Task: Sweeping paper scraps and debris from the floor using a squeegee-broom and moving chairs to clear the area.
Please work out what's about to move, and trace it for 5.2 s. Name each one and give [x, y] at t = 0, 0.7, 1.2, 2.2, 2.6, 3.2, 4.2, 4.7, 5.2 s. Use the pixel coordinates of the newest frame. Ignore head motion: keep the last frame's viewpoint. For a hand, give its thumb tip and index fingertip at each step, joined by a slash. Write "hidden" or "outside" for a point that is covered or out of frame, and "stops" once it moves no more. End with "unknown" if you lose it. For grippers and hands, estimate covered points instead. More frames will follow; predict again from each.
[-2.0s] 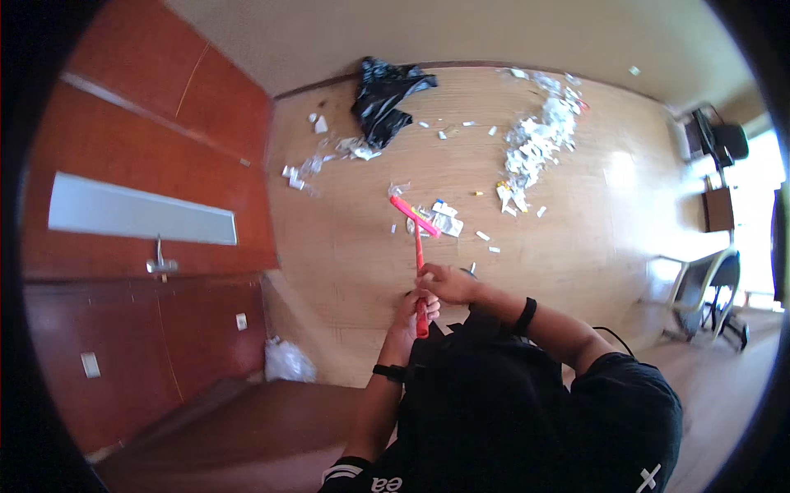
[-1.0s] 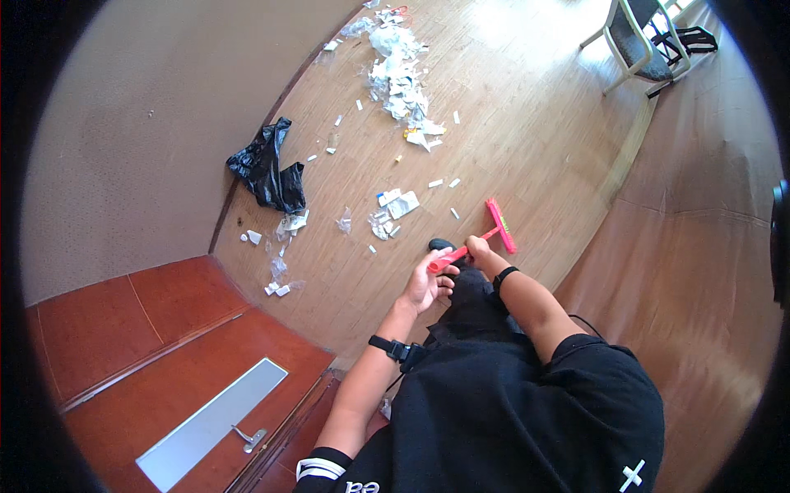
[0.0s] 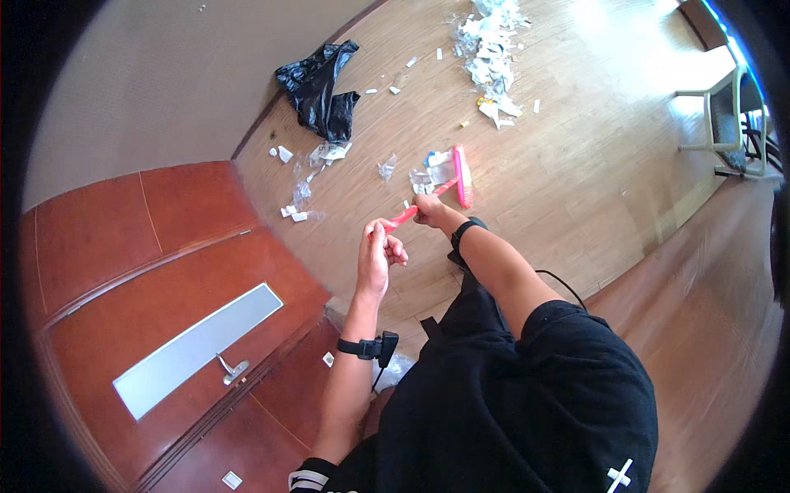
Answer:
pink squeegee-broom with red handle: [442, 190] [437, 210] [441, 201] [409, 186] [500, 132] [556, 109] [482, 93] [499, 97] [546, 124]
small cluster of white paper and wrappers: [434, 173] [385, 172] stops
clump of white and yellow scraps: [496, 110] [496, 110] [496, 110] [496, 110] [496, 110] [496, 110] [460, 82] [446, 77] [445, 80]
left hand: [377, 223]/[390, 226] [458, 281]/[450, 271] [404, 239]/[407, 236] [395, 264]/[402, 244] [482, 218]/[487, 196] [531, 122]/[527, 124] [456, 100]/[453, 105] [523, 132]/[511, 124] [529, 166]/[525, 162]
right hand: [413, 201]/[415, 203] [435, 222]/[438, 223] [426, 207]/[429, 209] [415, 215]/[417, 209] [484, 160]/[487, 159] [527, 121]/[526, 126] [443, 109]/[441, 117] [469, 126]/[468, 131] [518, 145]/[516, 151]

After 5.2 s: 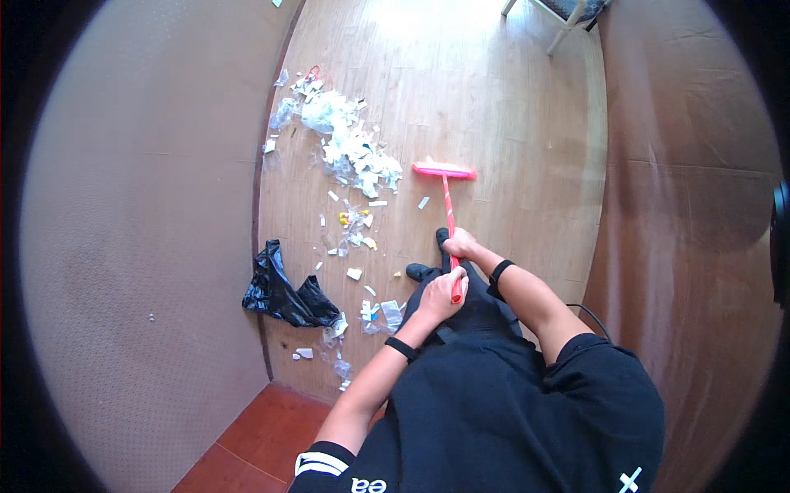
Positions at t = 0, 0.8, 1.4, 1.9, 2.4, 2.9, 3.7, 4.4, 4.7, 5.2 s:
pink squeegee-broom with red handle: [449, 214] [453, 229] [442, 229] [443, 188] [464, 159] [428, 222] [449, 224] [333, 270] [315, 275] [372, 248]
clump of white and yellow scraps: [354, 226] [354, 226] [354, 226] [354, 226] [354, 226] [354, 226] [354, 226] [322, 242] [296, 258] [274, 281]
left hand: [465, 279]/[460, 277] [463, 307]/[458, 306] [445, 307]/[442, 303] [457, 259]/[452, 254] [467, 257]/[461, 230] [457, 290]/[450, 279] [440, 260]/[428, 247] [315, 307]/[324, 304] [314, 296]/[317, 303] [396, 314]/[392, 305]
right hand: [447, 242]/[450, 243] [446, 265]/[450, 270] [430, 267]/[445, 256] [438, 216]/[442, 209] [459, 182]/[465, 175] [442, 250]/[442, 245] [439, 243]/[442, 250] [333, 293]/[339, 295] [336, 291]/[339, 289] [399, 268]/[407, 267]

